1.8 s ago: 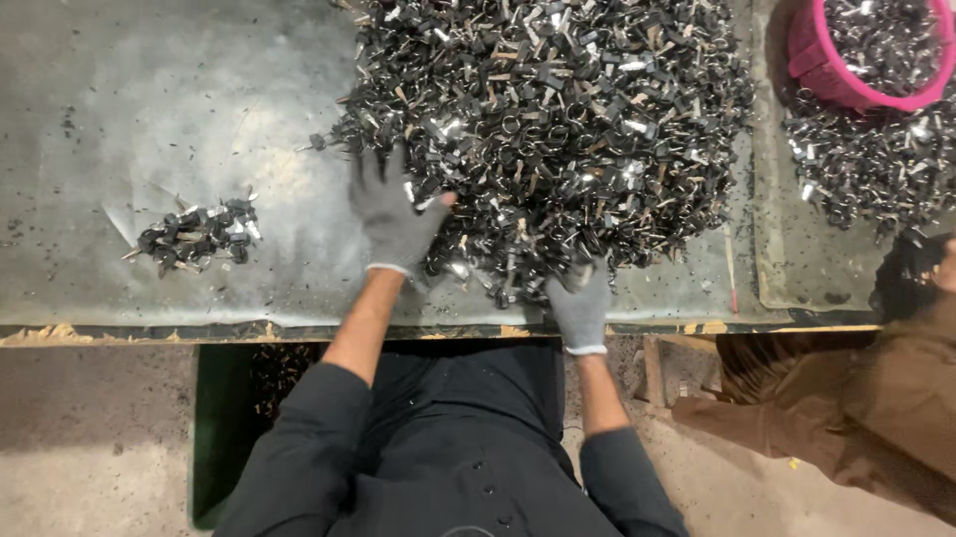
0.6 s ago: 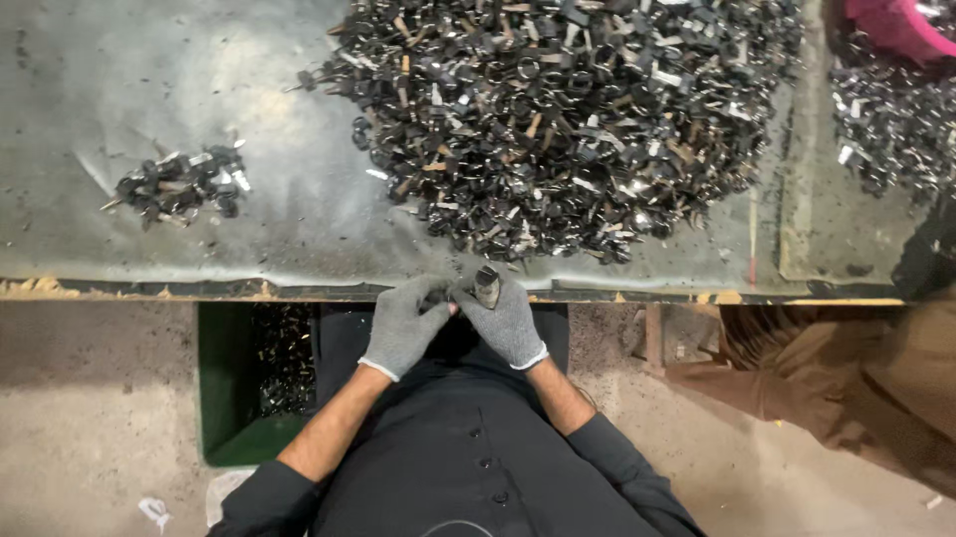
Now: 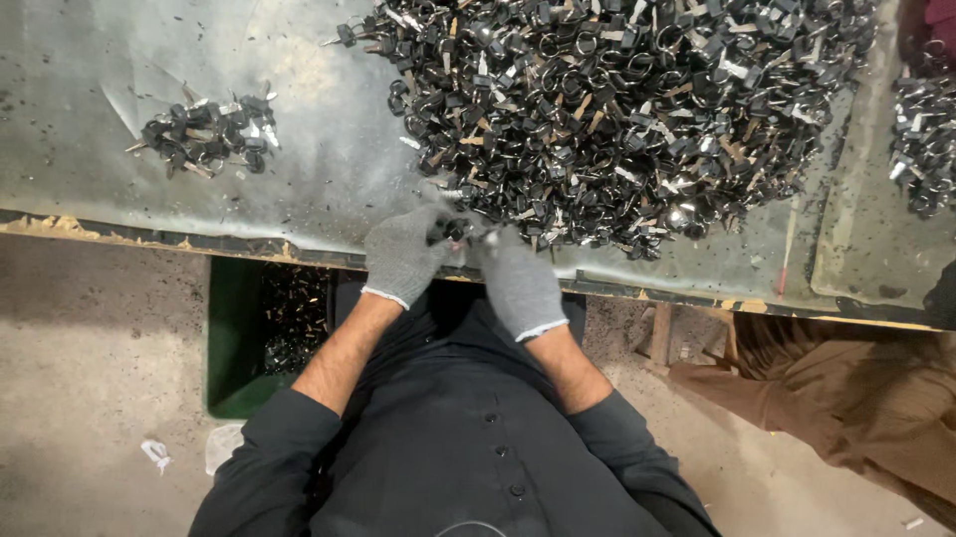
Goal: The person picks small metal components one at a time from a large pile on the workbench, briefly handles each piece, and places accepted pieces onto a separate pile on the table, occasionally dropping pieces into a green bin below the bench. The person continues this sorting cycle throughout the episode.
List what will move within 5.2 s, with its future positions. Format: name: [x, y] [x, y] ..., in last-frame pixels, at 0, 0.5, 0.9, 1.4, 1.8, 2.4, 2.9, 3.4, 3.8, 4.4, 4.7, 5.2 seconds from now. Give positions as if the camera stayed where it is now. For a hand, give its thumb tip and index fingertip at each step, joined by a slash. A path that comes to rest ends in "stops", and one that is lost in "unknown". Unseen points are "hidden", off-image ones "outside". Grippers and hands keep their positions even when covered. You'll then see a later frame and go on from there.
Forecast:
small shiny metal tool: [490, 239] [483, 243] [480, 240] [475, 236] [473, 232] [472, 233] [473, 227] [462, 254] [467, 245] stops
left hand: [455, 244]/[451, 216] [450, 243]/[440, 221] [442, 238]/[442, 234] [441, 243]/[446, 229] [443, 245]/[441, 238] [443, 244]/[442, 221] [440, 243]/[440, 228] [442, 254]/[442, 251] [447, 262]/[437, 255] [443, 243]/[443, 224] [443, 246]/[444, 231] [441, 245]/[442, 232]
right hand: [482, 259]/[497, 249] [479, 261]/[473, 235] [474, 248]/[476, 218] [475, 255]/[484, 229] [468, 251]/[455, 221] [471, 255]/[473, 234] [462, 246]/[474, 216] [466, 260]/[472, 218] [457, 258]/[465, 219] [470, 258]/[484, 250] [463, 254]/[478, 239] [467, 258]/[478, 250]

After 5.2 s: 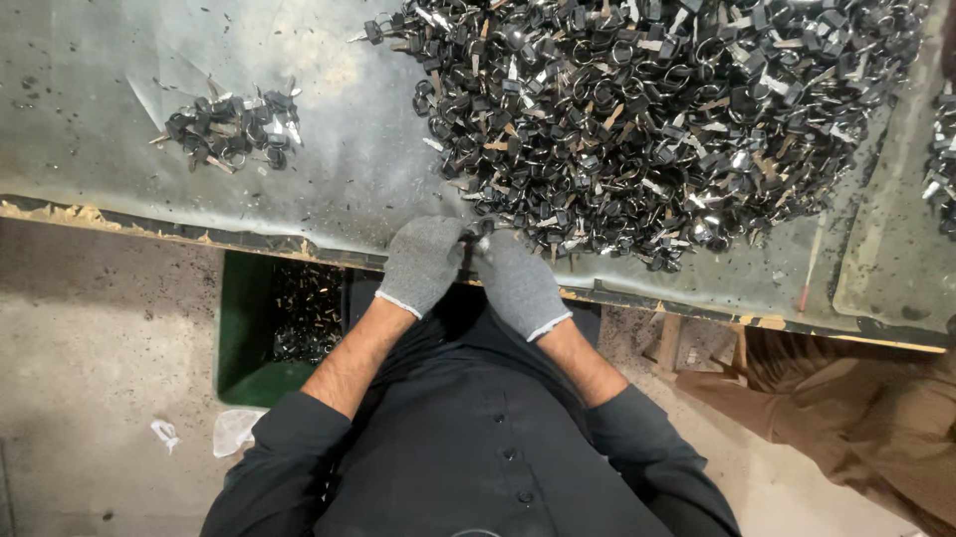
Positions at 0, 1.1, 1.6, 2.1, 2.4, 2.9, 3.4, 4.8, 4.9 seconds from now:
small shiny metal tool: [482, 245] hidden [488, 247] [488, 245] [488, 242] [479, 251] [471, 233] [476, 222] [476, 225]
black-headed keys on a ring: [474, 233] [471, 232] [478, 233] [479, 234] [353, 171] hidden hidden hidden hidden
black-headed keys on a ring: hidden hidden hidden hidden hidden [443, 176] [456, 221] [458, 220] [464, 223]
left hand: [457, 247]/[459, 234] [454, 244]/[462, 223] [463, 250]/[457, 245] [466, 253]/[460, 255] [430, 203]/[432, 196] [458, 213]/[466, 175] [451, 233]/[448, 219] [447, 241]/[450, 216] [445, 244]/[447, 213]
right hand: [483, 260]/[494, 253] [486, 257]/[493, 248] [494, 261]/[507, 249] [489, 257]/[505, 246] [483, 256]/[490, 221] [479, 264]/[472, 225] [466, 254]/[474, 225] [468, 245]/[476, 234] [474, 247]/[479, 229]

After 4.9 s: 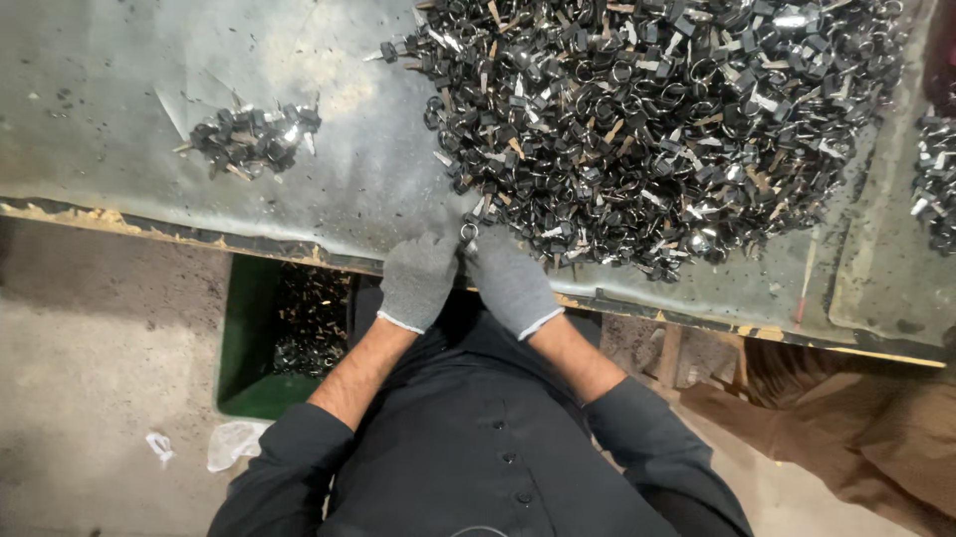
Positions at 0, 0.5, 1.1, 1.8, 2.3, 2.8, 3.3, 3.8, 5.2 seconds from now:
small shiny metal tool: [480, 236] [481, 248] [495, 257] [505, 261] [490, 247] hidden hidden hidden hidden
left hand: [450, 254]/[452, 223] [463, 263]/[445, 267] [463, 244]/[470, 205] [478, 236]/[482, 217] [465, 243]/[462, 228] [465, 241]/[471, 222] [464, 243]/[468, 226] [462, 236]/[474, 214] [460, 258]/[456, 256]
right hand: [478, 257]/[483, 240] [474, 264]/[473, 244] [494, 272]/[502, 225] [499, 272]/[518, 260] [485, 264]/[501, 238] [483, 251]/[492, 245] [489, 250]/[500, 242] [490, 246]/[497, 237] [486, 265]/[493, 259]

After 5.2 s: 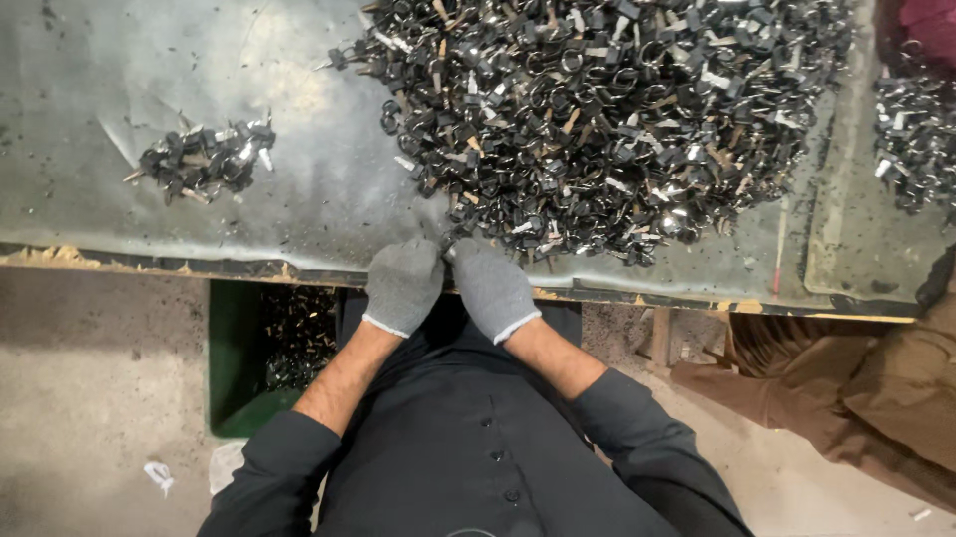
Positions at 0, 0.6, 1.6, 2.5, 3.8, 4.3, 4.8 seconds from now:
black-headed keys on a ring: [448, 243] [451, 238] [255, 196] stops
black-headed keys on a ring: hidden hidden [415, 206] [443, 226] [452, 234] [450, 243] [450, 234]
left hand: [436, 259]/[432, 259] [443, 253]/[433, 256] [391, 205]/[382, 182] [433, 246]/[433, 226] [432, 250]/[443, 232] [436, 254]/[427, 251] [442, 259]/[428, 254]
right hand: [462, 264]/[469, 258] [462, 257]/[478, 246] [449, 258]/[460, 224] [454, 258]/[465, 242] [460, 255]/[472, 244] stops

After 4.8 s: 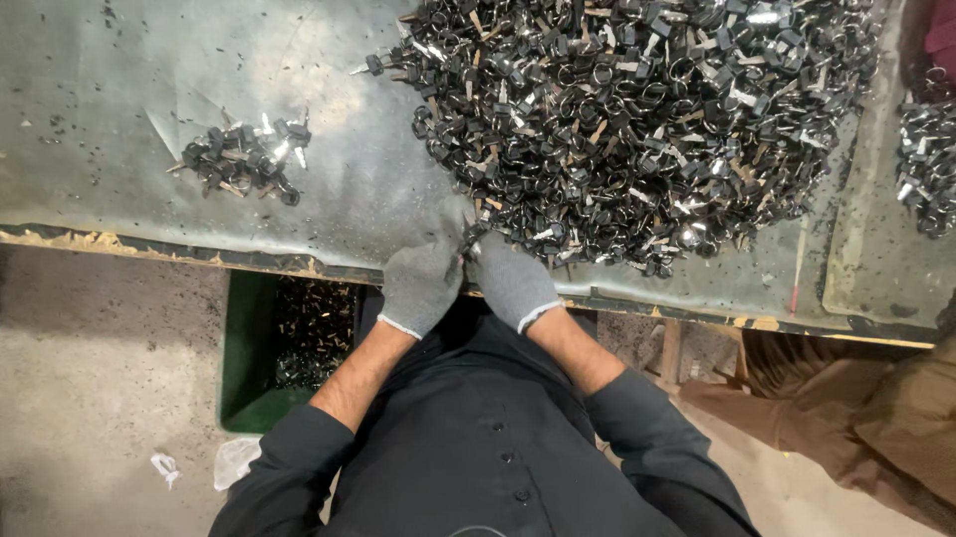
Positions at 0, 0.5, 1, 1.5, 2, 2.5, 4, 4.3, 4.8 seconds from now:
left hand: [461, 263]/[448, 257] [457, 242]/[466, 221] [453, 248]/[448, 240] [452, 244]/[455, 222] [456, 248]/[452, 249] [458, 250]/[453, 249] [452, 257]/[444, 255] stops

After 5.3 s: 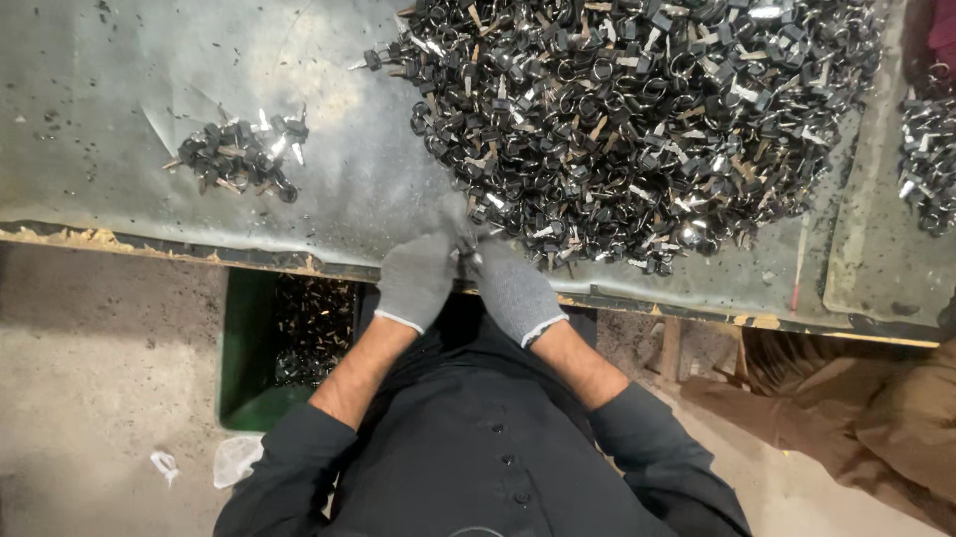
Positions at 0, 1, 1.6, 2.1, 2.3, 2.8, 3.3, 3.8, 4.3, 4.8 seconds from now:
small shiny metal tool: [478, 258] [480, 253] [478, 254] [476, 245] [475, 241] [465, 244] [464, 241] [477, 256] [480, 260] [470, 243]
black-headed keys on a ring: hidden [445, 232] [450, 231] [454, 223] [457, 225] [464, 226] [458, 223] [294, 160] stops
left hand: [450, 256]/[445, 252] [451, 241]/[429, 213] [450, 249]/[437, 224] [445, 251]/[441, 241] [446, 252]/[442, 244] [447, 254]/[449, 239] [445, 258]/[440, 234] [454, 205]/[445, 199] [455, 247]/[463, 226] [449, 249]/[448, 238]
right hand: [478, 268]/[483, 251] [476, 266]/[481, 232] [466, 267]/[473, 234] [470, 254]/[475, 238] [470, 257]/[476, 241] [467, 256]/[480, 247] [468, 256]/[479, 241] [474, 269]/[479, 235] [475, 275]/[477, 255] [470, 255]/[486, 247]

